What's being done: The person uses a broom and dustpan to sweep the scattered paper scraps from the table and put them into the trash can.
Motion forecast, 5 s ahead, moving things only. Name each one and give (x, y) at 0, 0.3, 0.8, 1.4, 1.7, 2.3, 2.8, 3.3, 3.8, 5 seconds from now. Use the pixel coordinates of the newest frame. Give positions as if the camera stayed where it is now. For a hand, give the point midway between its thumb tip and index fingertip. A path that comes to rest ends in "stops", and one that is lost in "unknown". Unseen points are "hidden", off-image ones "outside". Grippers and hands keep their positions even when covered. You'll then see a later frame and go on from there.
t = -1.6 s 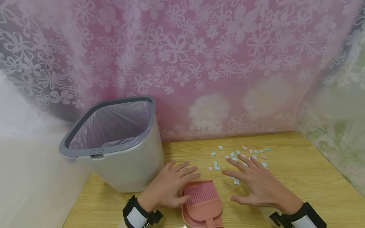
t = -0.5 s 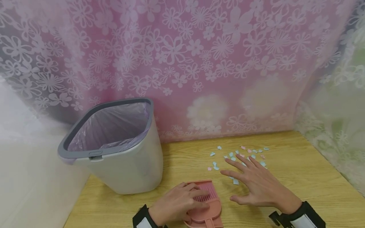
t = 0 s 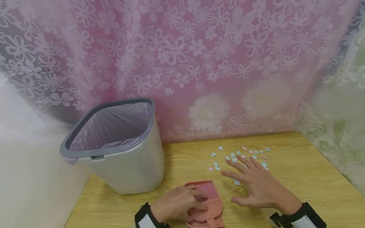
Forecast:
small pink hand brush: (205, 205) (207, 205) (210, 195) (210, 193) (209, 192) (204, 180) (200, 171) (198, 175) (197, 173) (197, 171)
left hand: (204, 215) (206, 213) (206, 198) (206, 194) (205, 191) (201, 181) (196, 172) (194, 174) (192, 172) (193, 170)
right hand: (228, 185) (229, 185) (228, 185) (229, 182) (230, 182) (230, 181) (230, 181) (232, 180) (232, 175) (242, 164)

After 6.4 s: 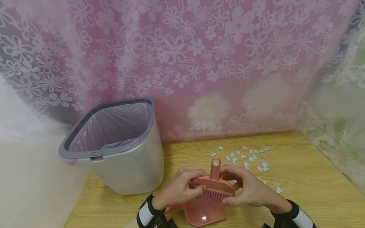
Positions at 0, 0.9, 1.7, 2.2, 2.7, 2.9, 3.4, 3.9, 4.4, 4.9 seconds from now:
small pink hand brush: (214, 187) (215, 188) (217, 186) (223, 182) (222, 180) (223, 179) (230, 177) stops
pink dustpan: (201, 208) (201, 208) (201, 208) (201, 208) (201, 208) (201, 208) (201, 208) (201, 208) (197, 199) (197, 200)
left hand: (211, 184) (211, 186) (210, 182) (208, 178) (204, 175) (202, 174) (191, 186) (180, 205) stops
right hand: (220, 185) (218, 187) (222, 185) (228, 181) (227, 177) (229, 176) (237, 173) stops

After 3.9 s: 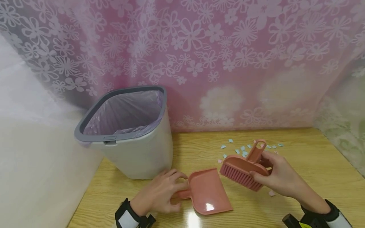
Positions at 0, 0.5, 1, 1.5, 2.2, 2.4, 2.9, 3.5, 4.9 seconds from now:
small pink hand brush: (244, 170) (244, 170) (244, 170) (244, 169) (246, 168) (246, 169) (255, 165) (258, 162) (254, 140)
pink dustpan: (208, 192) (207, 192) (207, 192) (207, 194) (206, 185) (204, 184) (206, 177) stops
left hand: (188, 195) (188, 197) (189, 196) (190, 196) (189, 191) (188, 188) (189, 182) stops
right hand: (251, 167) (251, 168) (251, 168) (251, 168) (252, 166) (252, 166) (261, 163) (264, 161) (260, 141)

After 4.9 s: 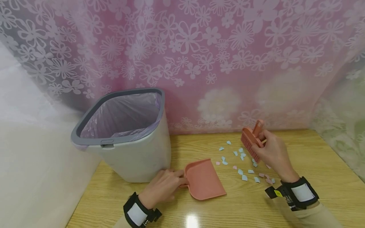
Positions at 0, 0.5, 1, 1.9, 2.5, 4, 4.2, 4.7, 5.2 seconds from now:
small pink hand brush: (252, 142) (248, 145) (244, 148) (242, 144) (235, 137) (226, 145) (226, 147) (231, 157) (232, 155)
blue and pink paper scraps: (235, 161) (235, 161) (234, 162) (233, 164) (233, 164) (232, 164) (232, 164) (233, 168) (234, 170)
right hand: (257, 143) (254, 147) (250, 151) (249, 146) (241, 140) (238, 145) (240, 146) (244, 154) (245, 155)

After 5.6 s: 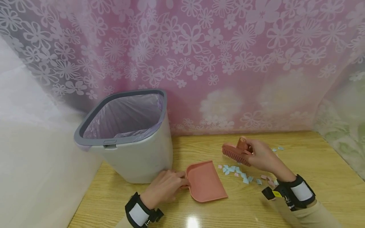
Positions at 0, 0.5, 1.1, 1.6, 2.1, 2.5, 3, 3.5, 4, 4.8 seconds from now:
small pink hand brush: (237, 153) (246, 154) (242, 157) (236, 158) (222, 163) (213, 167) (223, 162) (231, 163) (234, 166) (231, 169)
pink dustpan: (204, 182) (205, 182) (205, 182) (205, 182) (205, 181) (204, 182) (205, 182) (203, 181) (202, 185) (202, 189)
blue and pink paper scraps: (236, 171) (236, 171) (236, 171) (234, 173) (222, 177) (209, 180) (209, 181) (208, 179) (205, 183) (205, 186)
left hand: (188, 186) (189, 186) (190, 186) (187, 188) (188, 187) (189, 187) (189, 187) (185, 185) (185, 191) (184, 194)
right hand: (245, 154) (252, 154) (247, 160) (239, 161) (224, 167) (220, 171) (229, 163) (236, 164) (240, 166) (235, 173)

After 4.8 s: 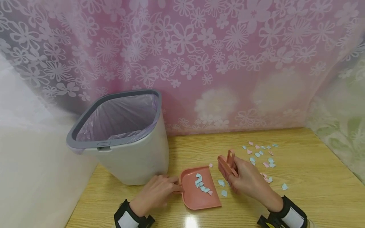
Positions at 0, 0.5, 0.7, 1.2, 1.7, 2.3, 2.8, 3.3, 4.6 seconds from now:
small pink hand brush: (227, 168) (216, 170) (210, 170) (211, 167) (222, 154) (223, 152) (221, 157) (215, 162) (223, 155)
pink dustpan: (198, 188) (200, 188) (200, 188) (200, 188) (197, 180) (194, 181) (195, 181) (195, 181) (198, 183)
blue and pink paper scraps: (201, 186) (203, 185) (201, 184) (201, 185) (199, 180) (195, 180) (196, 180) stops
right hand: (231, 171) (220, 171) (215, 171) (214, 166) (227, 154) (228, 152) (225, 155) (219, 162) (228, 153)

